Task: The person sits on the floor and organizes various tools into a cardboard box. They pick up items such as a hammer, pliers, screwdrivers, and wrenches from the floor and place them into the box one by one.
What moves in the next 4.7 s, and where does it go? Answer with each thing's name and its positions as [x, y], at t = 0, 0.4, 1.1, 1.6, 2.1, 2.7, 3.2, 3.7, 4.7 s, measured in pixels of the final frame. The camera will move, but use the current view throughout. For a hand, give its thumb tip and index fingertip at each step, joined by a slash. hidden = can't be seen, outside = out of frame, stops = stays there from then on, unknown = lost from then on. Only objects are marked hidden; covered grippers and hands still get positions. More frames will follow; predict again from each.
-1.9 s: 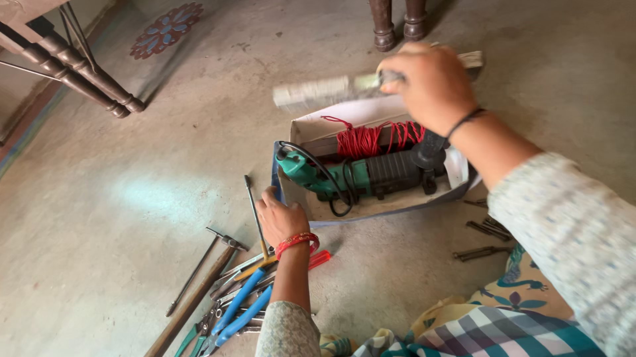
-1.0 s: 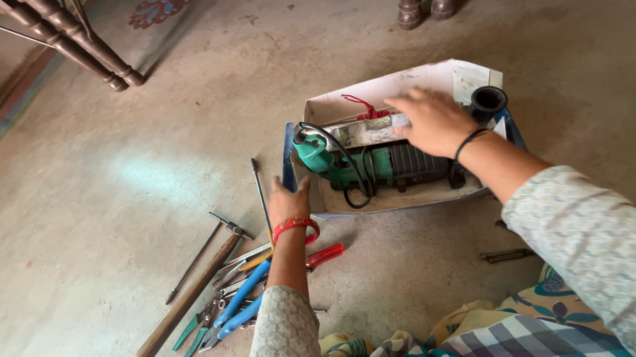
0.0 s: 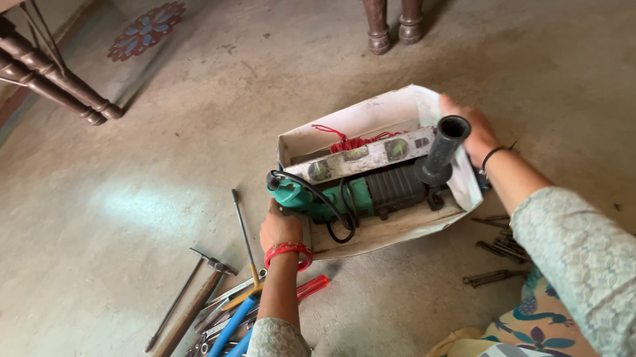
wooden-handled hammer: [189, 313] [189, 313] [189, 313] [189, 313] [189, 313] [189, 313] [189, 313] [189, 313] [172, 320]
left hand: [288, 212]/[281, 200] [287, 210]/[276, 200] [284, 212]/[283, 212] [291, 206]/[278, 202] [290, 213]/[281, 207] [299, 222]/[264, 205] [262, 252]/[237, 238] [201, 297]/[184, 284] [184, 317]/[180, 309]
right hand: [445, 102]/[443, 125] [440, 107]/[437, 101] [453, 138]/[455, 134] [449, 139]/[454, 136] [450, 140]/[457, 139] [452, 115]/[455, 127] [405, 108]/[410, 86] [258, 265]/[254, 251] [247, 304]/[243, 285]

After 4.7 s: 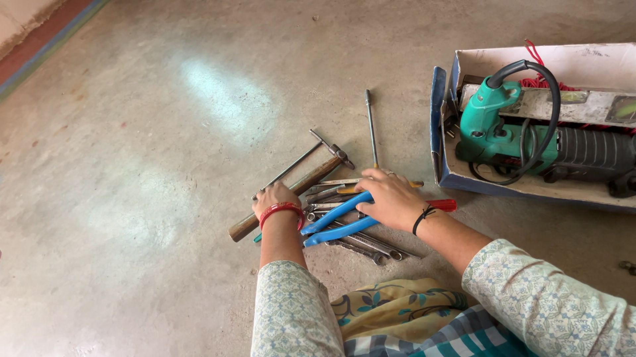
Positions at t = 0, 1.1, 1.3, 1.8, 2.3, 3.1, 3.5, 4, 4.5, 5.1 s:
wooden-handled hammer: [290, 192] [366, 137] [418, 149] [581, 164] outside [615, 81] [574, 90] [548, 113] [568, 120] [568, 120]
left hand: [288, 197]/[282, 189] [346, 174]/[338, 147] [388, 176]/[385, 149] [523, 194]/[526, 154] [593, 154]/[584, 121] [591, 72]/[586, 68] [554, 84]/[560, 74] [530, 102]/[527, 93] [566, 86]/[559, 82] [418, 161]/[428, 152]
right hand: [360, 207]/[359, 190] [426, 127]/[432, 98] [519, 88]/[485, 100] outside outside outside outside outside outside outside/[631, 176]

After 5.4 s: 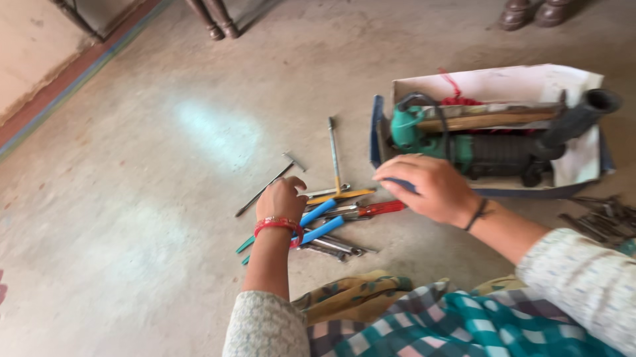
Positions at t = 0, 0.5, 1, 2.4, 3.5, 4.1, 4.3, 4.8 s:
blue-handled pliers: [310, 226] [310, 226] [311, 230] [352, 145] [532, 81] [503, 101] [493, 120] [484, 132]
left hand: [304, 199]/[303, 189] [310, 212]/[302, 193] [308, 201]/[298, 188] [358, 152]/[333, 127] [480, 101]/[492, 80] [470, 89]/[475, 93] [469, 98]/[478, 103] [460, 116]/[460, 118]
right hand: [388, 184]/[382, 178] [324, 229]/[315, 200] [328, 243]/[320, 213] [360, 173]/[381, 152] [626, 84]/[625, 79] [601, 96]/[578, 108] [601, 95]/[572, 110] [594, 95]/[567, 114]

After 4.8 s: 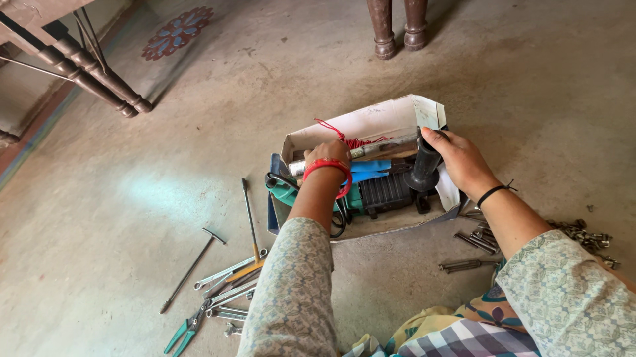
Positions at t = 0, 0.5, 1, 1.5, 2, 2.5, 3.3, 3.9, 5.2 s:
blue-handled pliers: [364, 171] [348, 174] stops
yellow-handled T-wrench: [251, 225] [251, 225] [251, 225] [251, 225] [252, 216] [221, 208] [277, 187] [302, 144] [345, 153]
left hand: [344, 159]/[346, 159] [321, 151]/[323, 142] [216, 251]/[216, 241] [241, 258]/[241, 248] [250, 246]/[253, 242] [200, 248]/[179, 232] [230, 232]/[225, 223] [254, 178]/[251, 171] [301, 166]/[296, 161]
right hand: [427, 131]/[421, 146] [419, 132]/[426, 124] [306, 263]/[301, 239] [260, 268]/[253, 252] [270, 248]/[266, 241] [239, 209]/[226, 199] [337, 149]/[319, 146] [428, 121]/[423, 107] [434, 122]/[417, 142]

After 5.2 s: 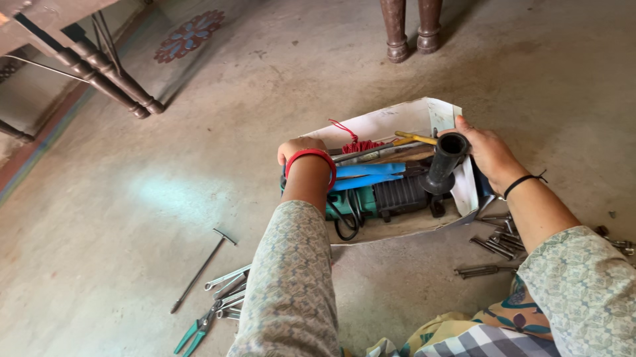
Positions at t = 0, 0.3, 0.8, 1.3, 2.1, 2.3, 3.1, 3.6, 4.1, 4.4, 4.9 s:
yellow-handled T-wrench: [363, 152] [365, 152] [377, 143] stops
red-handled screwdriver: [303, 270] [303, 270] [303, 270] [303, 270] [295, 262] [293, 262] [336, 193] [392, 136] [391, 154] [394, 158] [394, 158]
left hand: [318, 164]/[311, 159] [322, 164]/[316, 158] [324, 141]/[322, 144] [219, 252]/[227, 252] [254, 273]/[257, 263] [250, 267]/[258, 260] [270, 231]/[270, 230] [324, 135]/[331, 138] [319, 149]/[326, 148] [330, 147]/[329, 148] [337, 153]/[335, 157]
right hand: [460, 119]/[440, 140] [459, 120]/[441, 139] [453, 115]/[445, 115] [310, 248]/[306, 223] [306, 262]/[304, 255] [301, 265]/[302, 258] [358, 191]/[351, 172] [475, 122]/[465, 129] [467, 121]/[453, 133] [464, 129]/[458, 135] [463, 126]/[455, 132]

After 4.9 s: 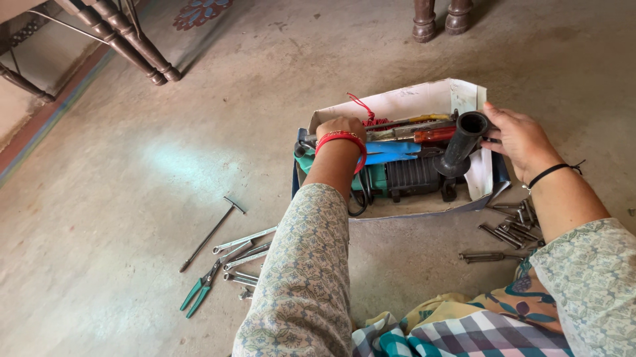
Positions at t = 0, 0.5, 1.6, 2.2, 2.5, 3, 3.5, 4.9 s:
red-handled screwdriver: [411, 137] [415, 137] [425, 139] [425, 139] [425, 139] hidden hidden hidden
small steel T-wrench: [210, 235] [210, 235] [210, 235] [210, 235] [210, 235] [210, 235] [224, 216] [202, 184]
left hand: [353, 129]/[350, 134] [370, 143]/[369, 143] [386, 140]/[397, 129] [301, 184]/[313, 176] [252, 225]/[260, 213] [235, 237]/[236, 222] [217, 247]/[215, 233] [196, 226]/[191, 224]
right hand: [489, 106]/[479, 114] [485, 107]/[475, 117] [504, 113]/[500, 111] [410, 123]/[408, 123] [287, 199]/[297, 192] [272, 225]/[280, 220] [292, 247]/[291, 228] [288, 218]/[290, 213]

